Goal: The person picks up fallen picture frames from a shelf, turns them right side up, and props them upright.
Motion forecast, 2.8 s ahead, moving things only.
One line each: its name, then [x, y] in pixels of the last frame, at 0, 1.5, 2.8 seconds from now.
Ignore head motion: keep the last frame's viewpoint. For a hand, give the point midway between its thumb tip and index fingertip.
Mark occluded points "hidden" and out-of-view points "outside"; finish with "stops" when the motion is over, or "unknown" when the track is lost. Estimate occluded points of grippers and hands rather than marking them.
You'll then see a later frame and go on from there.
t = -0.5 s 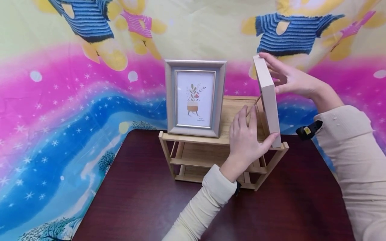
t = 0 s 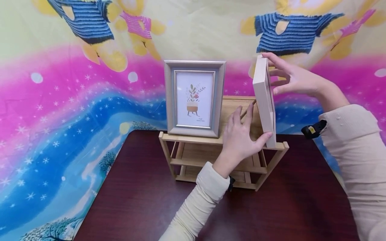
left hand: [264, 117] [256, 122] [235, 116]
right hand: [267, 72] [290, 66] [304, 76]

